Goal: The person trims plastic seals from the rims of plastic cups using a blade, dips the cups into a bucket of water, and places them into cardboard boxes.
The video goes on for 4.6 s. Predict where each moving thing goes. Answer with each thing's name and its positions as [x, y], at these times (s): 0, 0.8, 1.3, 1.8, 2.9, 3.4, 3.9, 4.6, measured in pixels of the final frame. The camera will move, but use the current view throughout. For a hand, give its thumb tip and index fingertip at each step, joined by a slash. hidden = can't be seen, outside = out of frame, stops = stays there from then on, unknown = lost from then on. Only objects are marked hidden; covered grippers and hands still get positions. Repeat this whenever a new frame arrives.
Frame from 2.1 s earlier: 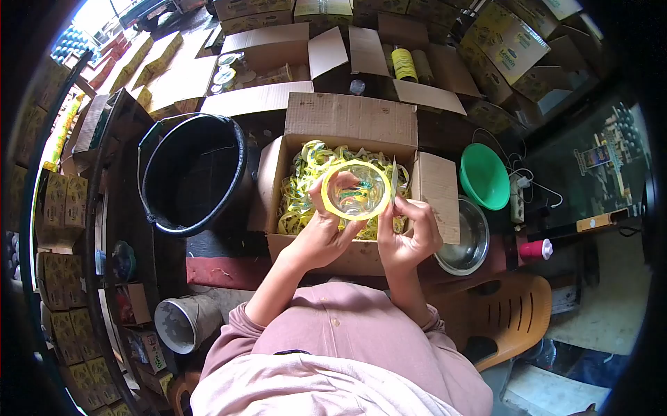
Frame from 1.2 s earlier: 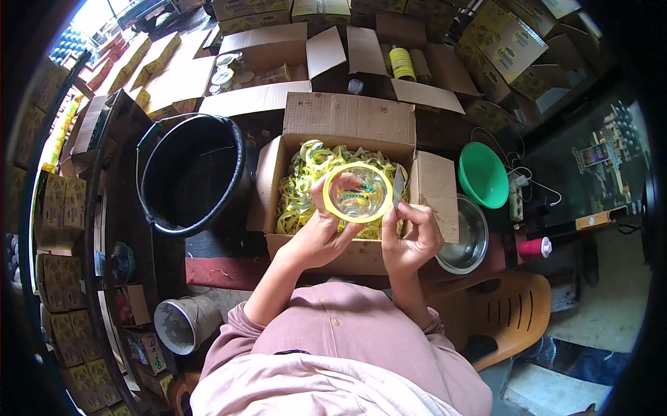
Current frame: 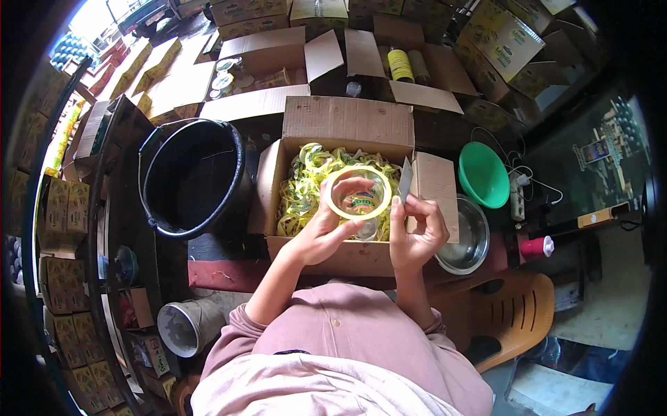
clear plastic cup with yellow rim: [359, 199] [347, 202] [353, 203] [356, 206] [346, 190] [324, 180] [338, 183] [347, 191]
metal cutter blade: [404, 182] [384, 195] [391, 194] [389, 186] [381, 173] [376, 181] [379, 185] [382, 175]
left hand: [362, 222]/[356, 173] [361, 227]/[344, 171] [364, 231]/[349, 176] [354, 235]/[352, 179] [352, 197]/[339, 158] [336, 191]/[320, 159] [343, 206]/[329, 153] [359, 219]/[344, 165]
right hand: [395, 203]/[404, 201] [384, 213]/[391, 210] [388, 211]/[395, 207] [391, 207]/[396, 198] [380, 196]/[388, 187] stops

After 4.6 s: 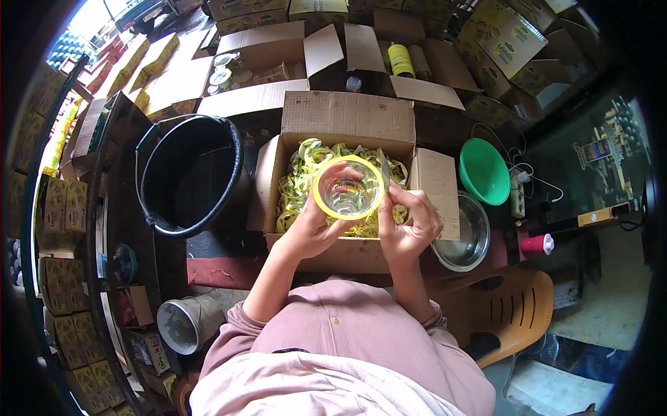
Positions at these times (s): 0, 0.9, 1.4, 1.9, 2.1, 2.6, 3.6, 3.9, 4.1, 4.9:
clear plastic cup with yellow rim: [348, 189] [346, 187] [359, 194] [356, 191] [358, 191] [357, 197] [363, 206] [356, 200] [360, 204] [360, 207]
metal cutter blade: [385, 173] [384, 190] [397, 172] [395, 188] [397, 181] [401, 193] [405, 182] [397, 198] [398, 195] [399, 192]
left hand: [360, 218]/[345, 163] [363, 212]/[334, 160] [368, 223]/[349, 172] [367, 220]/[349, 166] [366, 221]/[351, 168] [372, 231]/[356, 169] [371, 239]/[365, 180] [366, 232]/[353, 172] [367, 235]/[354, 178] [362, 237]/[362, 182]
right hand: [384, 194]/[388, 184] [380, 206]/[387, 203] [393, 196]/[399, 189] [390, 208]/[397, 202] [392, 202]/[398, 195] [394, 209]/[402, 206] [400, 203]/[406, 198] [394, 216]/[400, 212] stops

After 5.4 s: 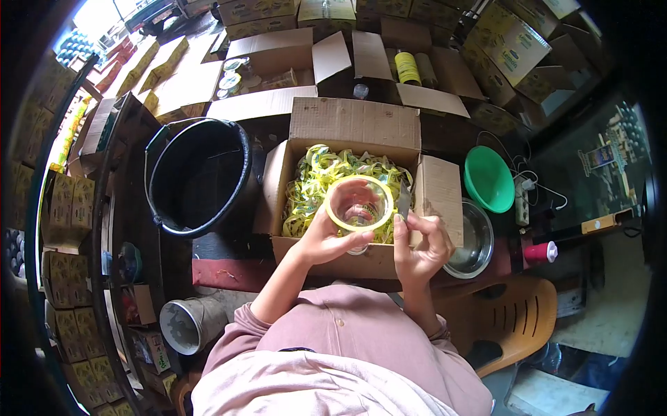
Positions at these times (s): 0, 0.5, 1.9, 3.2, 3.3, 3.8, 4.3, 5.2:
clear plastic cup with yellow rim: [359, 209] [356, 213] [367, 218] [357, 202] [356, 203] [361, 211] [355, 203] [340, 207]
metal cutter blade: [403, 201] [402, 204] [400, 198] [393, 201] [393, 201] [397, 196] [390, 202] [392, 194]
left hand: [373, 236]/[364, 180] [369, 233]/[361, 179] [372, 251]/[375, 194] [370, 231]/[356, 179] [369, 231]/[357, 180] [370, 238]/[363, 186] [365, 226]/[356, 177] [332, 206]/[339, 174]
right hand: [400, 221]/[407, 217] [396, 222]/[403, 219] [401, 218]/[406, 214] [394, 215]/[396, 210] [393, 215]/[395, 209] [397, 211]/[400, 207] [387, 218]/[393, 213] [394, 204]/[395, 187]

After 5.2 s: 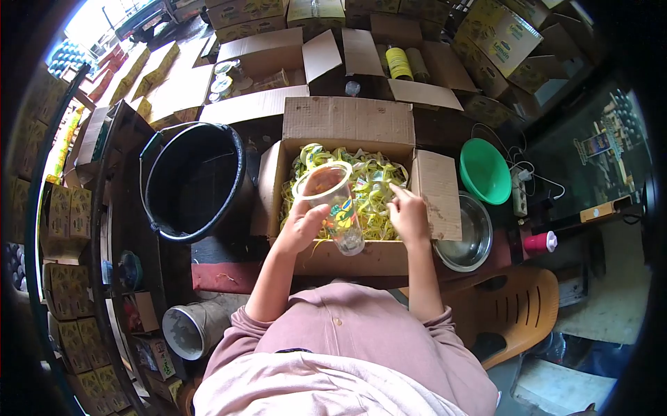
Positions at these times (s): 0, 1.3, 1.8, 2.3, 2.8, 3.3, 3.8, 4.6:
clear plastic cup with yellow rim: [335, 206] [333, 193] [211, 163] [217, 172] [313, 94] [349, 92] [351, 90] [357, 85]
metal cutter blade: [388, 190] [422, 227] stops
left hand: [326, 205]/[333, 172] [311, 178]/[323, 163] [299, 276]/[301, 269] [152, 253]/[157, 230] [171, 205]/[162, 199] [185, 200]/[177, 197] [187, 199]/[181, 197] [190, 197]/[181, 198]
right hand: [390, 200]/[390, 183] [354, 229]/[362, 201] [231, 171]/[219, 148] [239, 195]/[229, 173] [319, 111]/[335, 89] [348, 92]/[351, 78] [354, 87]/[357, 76] [291, 74]/[286, 57]

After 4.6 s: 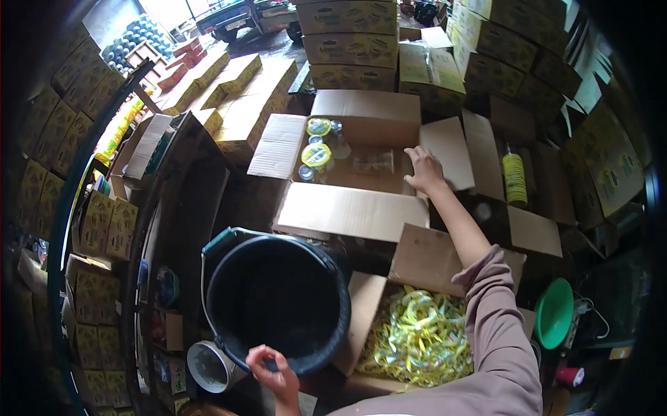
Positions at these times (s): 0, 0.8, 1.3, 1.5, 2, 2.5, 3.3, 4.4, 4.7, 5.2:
metal cutter blade: [487, 393] [487, 393] [487, 393] [487, 393] [489, 381] [464, 375] [272, 365] [282, 363] [301, 369] [260, 353]
plastic cup with yellow lemon seal: [373, 162] [405, 175] outside [286, 391] [256, 327] [270, 332] [272, 336] [275, 338] [272, 332] [272, 327]
left hand: [277, 354]/[264, 349] [297, 358]/[273, 356] outside/[348, 400] outside/[299, 390] [261, 342]/[246, 318] [285, 352]/[265, 327] [288, 358]/[262, 334] [288, 362]/[266, 336] [286, 355]/[258, 330] [286, 347]/[252, 327]
right hand: [409, 176]/[408, 150] [410, 192]/[417, 144] outside outside/[468, 415] [483, 392]/[489, 389] [448, 392]/[456, 385] [303, 393]/[288, 386] [316, 388]/[294, 380] [344, 395]/[318, 389] [280, 385]/[271, 372]

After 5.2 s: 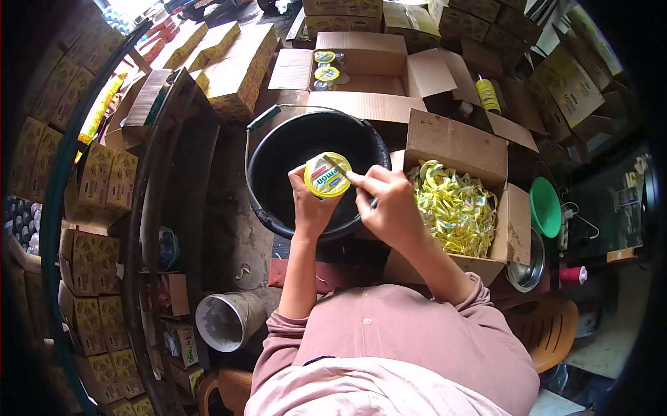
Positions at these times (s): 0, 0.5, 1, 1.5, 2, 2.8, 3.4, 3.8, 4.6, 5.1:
metal cutter blade: [337, 166] [333, 171] [333, 174] [344, 177] [319, 180] [331, 218] [331, 223] [333, 223] [418, 251] [414, 240]
plastic cup with yellow lemon seal: [326, 177] [328, 178] [327, 176] [332, 179] [310, 154] [293, 160] [287, 160] [277, 167] [288, 196] [297, 206]
left hand: [346, 185]/[313, 168] [347, 186]/[313, 168] [345, 185]/[310, 165] [345, 187]/[320, 167] [314, 170]/[302, 136] [294, 178]/[320, 161] [290, 170]/[311, 166] [278, 190]/[294, 165] [288, 223]/[286, 194] [300, 225]/[300, 197]
right hand: [361, 194]/[353, 177] [354, 197]/[345, 182] [355, 202]/[345, 187] [358, 205]/[354, 198] [328, 217]/[323, 200] [330, 248]/[337, 231] [330, 251]/[336, 237] [334, 252]/[341, 239] [412, 276]/[423, 262] [405, 270]/[417, 248]

